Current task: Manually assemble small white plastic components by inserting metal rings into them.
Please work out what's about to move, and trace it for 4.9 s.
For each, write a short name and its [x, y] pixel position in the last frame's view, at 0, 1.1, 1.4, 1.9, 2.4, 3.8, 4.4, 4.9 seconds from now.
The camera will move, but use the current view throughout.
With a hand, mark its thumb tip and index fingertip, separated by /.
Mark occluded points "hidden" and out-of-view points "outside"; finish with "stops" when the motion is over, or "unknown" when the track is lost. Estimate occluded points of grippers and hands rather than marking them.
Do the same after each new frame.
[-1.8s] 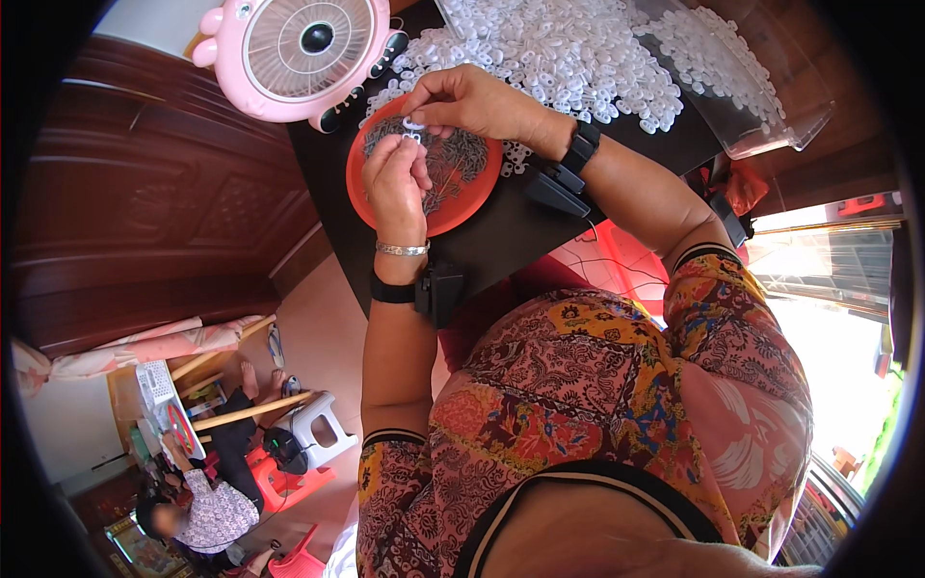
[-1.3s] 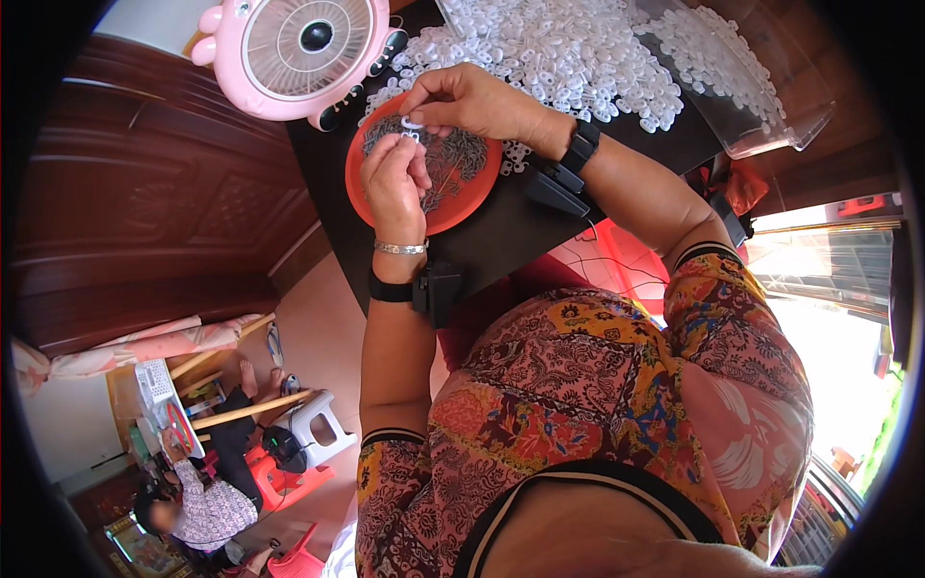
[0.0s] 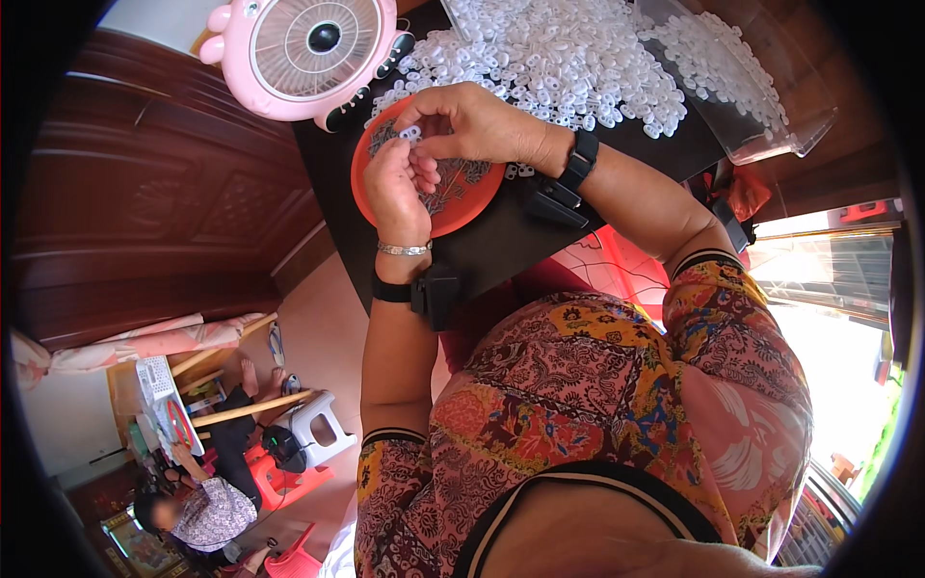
left hand: [399, 138]/[420, 145] [393, 137]/[412, 139] [393, 137]/[412, 135] [389, 140]/[409, 155] [391, 142]/[412, 154] [381, 135]/[401, 145] stops
right hand: [424, 152]/[403, 132] [420, 145]/[395, 132] [419, 148]/[395, 130] [418, 163]/[400, 138] [415, 163]/[404, 141] [511, 100]/[508, 95] [518, 112]/[517, 108] [505, 109]/[504, 100]

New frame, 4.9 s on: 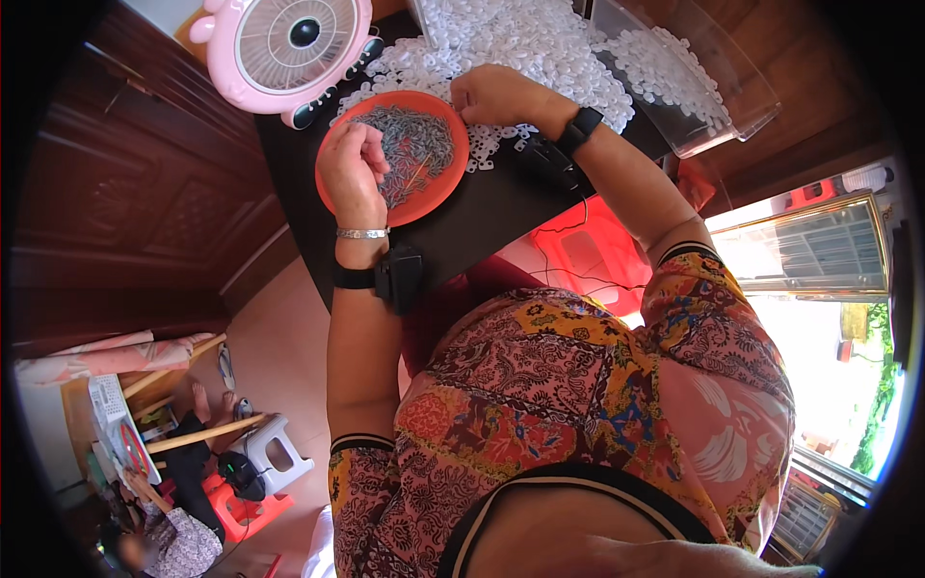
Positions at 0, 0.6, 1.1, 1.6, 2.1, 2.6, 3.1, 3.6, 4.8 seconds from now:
white plastic base piece: hidden [382, 110] [375, 129] [359, 131] [366, 128] [374, 129] [385, 133] [361, 131] [355, 131]
left hand: [358, 127]/[374, 135] [371, 128]/[393, 138] [373, 131]/[385, 136] [356, 131]/[364, 136] [369, 130]/[370, 134] [378, 131]/[380, 138] [389, 132]/[395, 144] [362, 134]/[367, 139] [352, 133]/[359, 137]
right hand: [465, 112]/[464, 105] [391, 112]/[382, 106] [391, 136]/[376, 124] [408, 160]/[401, 150] [395, 145]/[400, 135] [389, 123]/[398, 123] [391, 127]/[392, 124] [398, 147]/[389, 138] [388, 131]/[377, 132]

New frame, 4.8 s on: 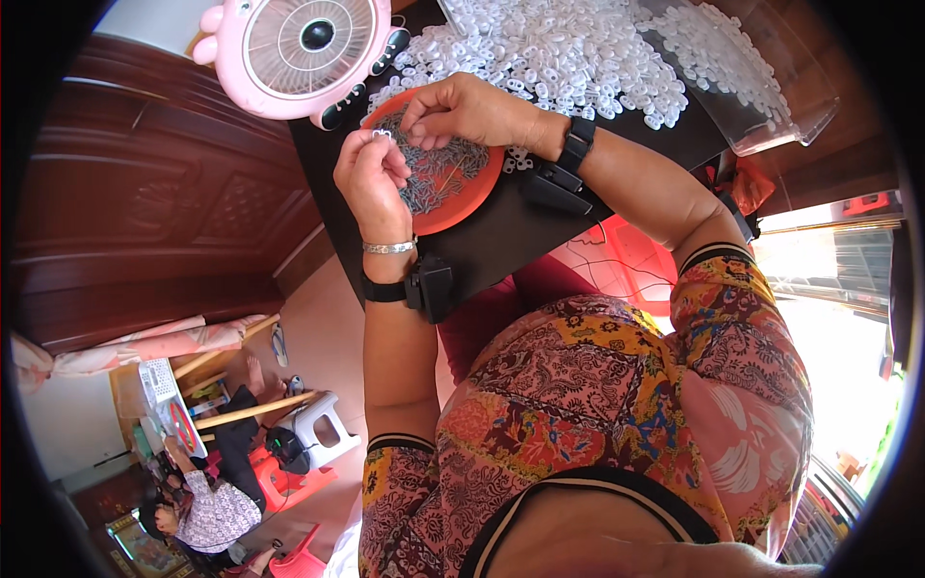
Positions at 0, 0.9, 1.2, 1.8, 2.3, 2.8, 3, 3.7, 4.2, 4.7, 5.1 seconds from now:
white plastic base piece: [382, 134] [421, 133] [418, 134] [407, 132] [411, 133] [412, 134] [414, 136] [417, 138] [416, 138] [409, 132] [409, 132]
left hand: [378, 137]/[386, 141] [417, 135]/[424, 139] [415, 137]/[423, 138] [405, 134]/[412, 137] [410, 134]/[416, 142] [411, 136]/[417, 142] [414, 137]/[419, 145] [418, 140]/[422, 149] [417, 139]/[420, 146] [408, 136]/[411, 142] [407, 133]/[410, 140]
right hand: [417, 131]/[407, 132] [414, 121]/[407, 123] [418, 129]/[406, 128] [422, 126]/[408, 123] [422, 125]/[406, 121] [420, 126]/[405, 121] [421, 128]/[406, 123] [426, 136]/[413, 132] [430, 112]/[418, 100] [517, 39]/[515, 36] [442, 76]/[433, 80]

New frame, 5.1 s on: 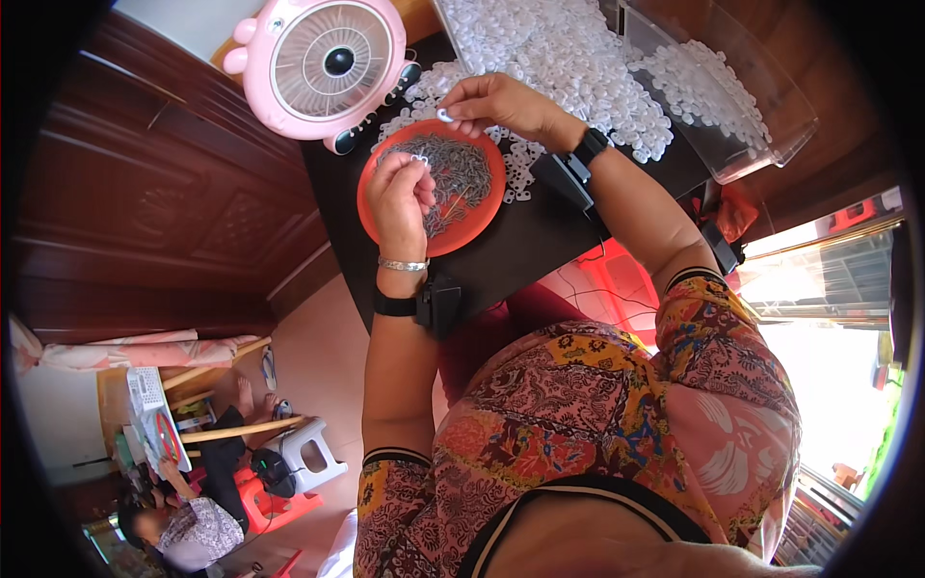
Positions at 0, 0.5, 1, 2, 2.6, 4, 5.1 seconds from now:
white plastic cover piece: [445, 116] [427, 137] [424, 155] [418, 141] [416, 150] [422, 160] hidden
left hand: [418, 161]/[421, 168] [408, 159]/[419, 165] [411, 159]/[423, 165] [415, 161]/[421, 165] [417, 162]/[423, 167] [407, 161]/[425, 161] [393, 162]/[415, 167]
right hand: [452, 110]/[443, 113] [437, 135]/[422, 131] [434, 154]/[413, 148] [429, 135]/[421, 132] [427, 150]/[414, 144] [427, 183]/[415, 158] [501, 35]/[507, 17]

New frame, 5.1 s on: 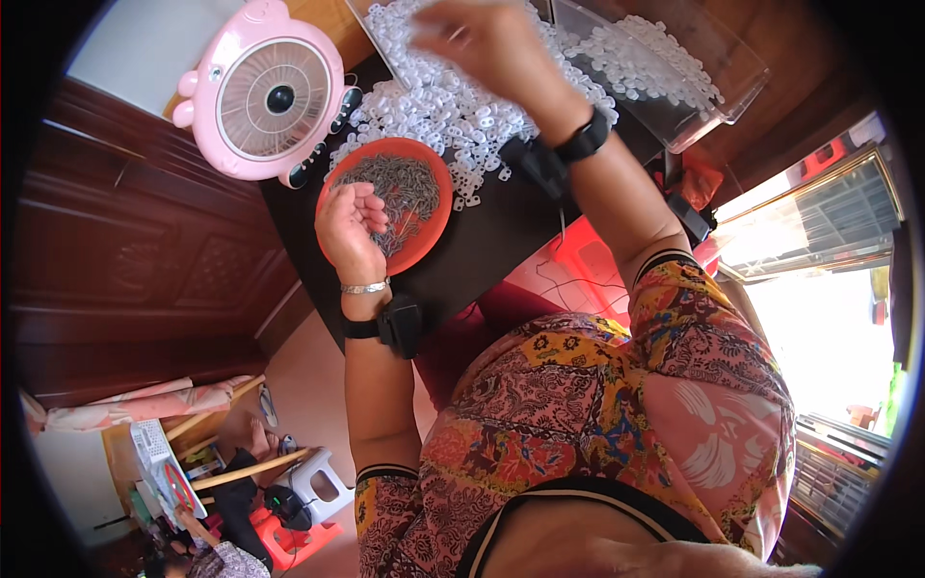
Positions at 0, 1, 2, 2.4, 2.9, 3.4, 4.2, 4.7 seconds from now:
white plastic base piece: hidden hidden [332, 183] [333, 184] [370, 178] stops
left hand: [344, 187]/[366, 188] [355, 177]/[374, 179] [332, 183]/[339, 184] [329, 185]/[339, 187] [367, 180]/[373, 186] [371, 179]/[380, 187] [370, 184]/[377, 194] [373, 183]/[379, 194]
right hand: [426, 46]/[430, 27] [499, 160]/[498, 152] [389, 198]/[375, 185] [387, 201]/[379, 195] [359, 155]/[379, 173] [358, 157]/[376, 177] [357, 165]/[378, 180] [359, 170]/[369, 180]

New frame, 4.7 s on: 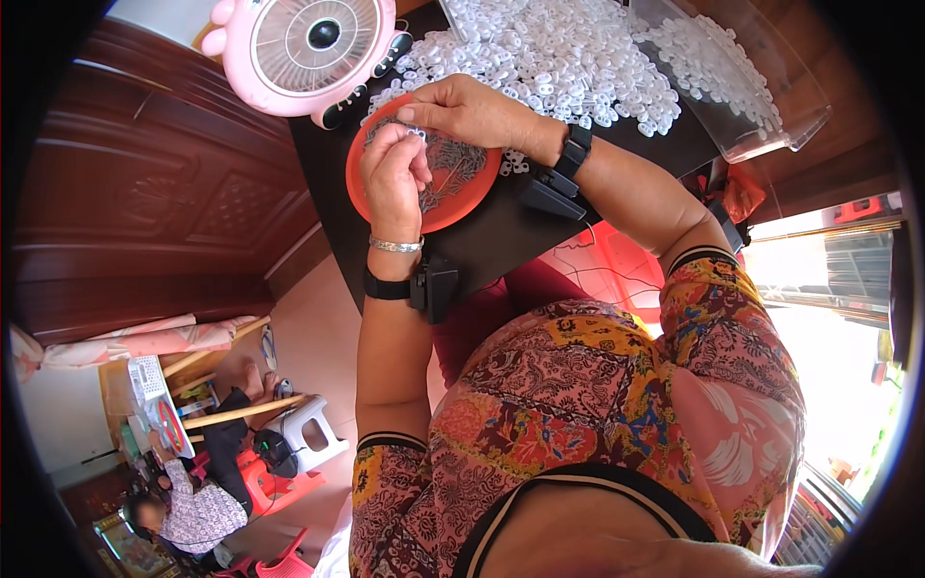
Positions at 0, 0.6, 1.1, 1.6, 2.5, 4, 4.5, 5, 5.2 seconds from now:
right hand: [400, 119]/[409, 131] [400, 115]/[410, 134] [401, 116]/[409, 132] [402, 119]/[405, 131] [404, 130]/[407, 133] [506, 70]/[501, 64] [483, 67]/[484, 58] [426, 104]/[412, 100] [420, 113]/[402, 106]

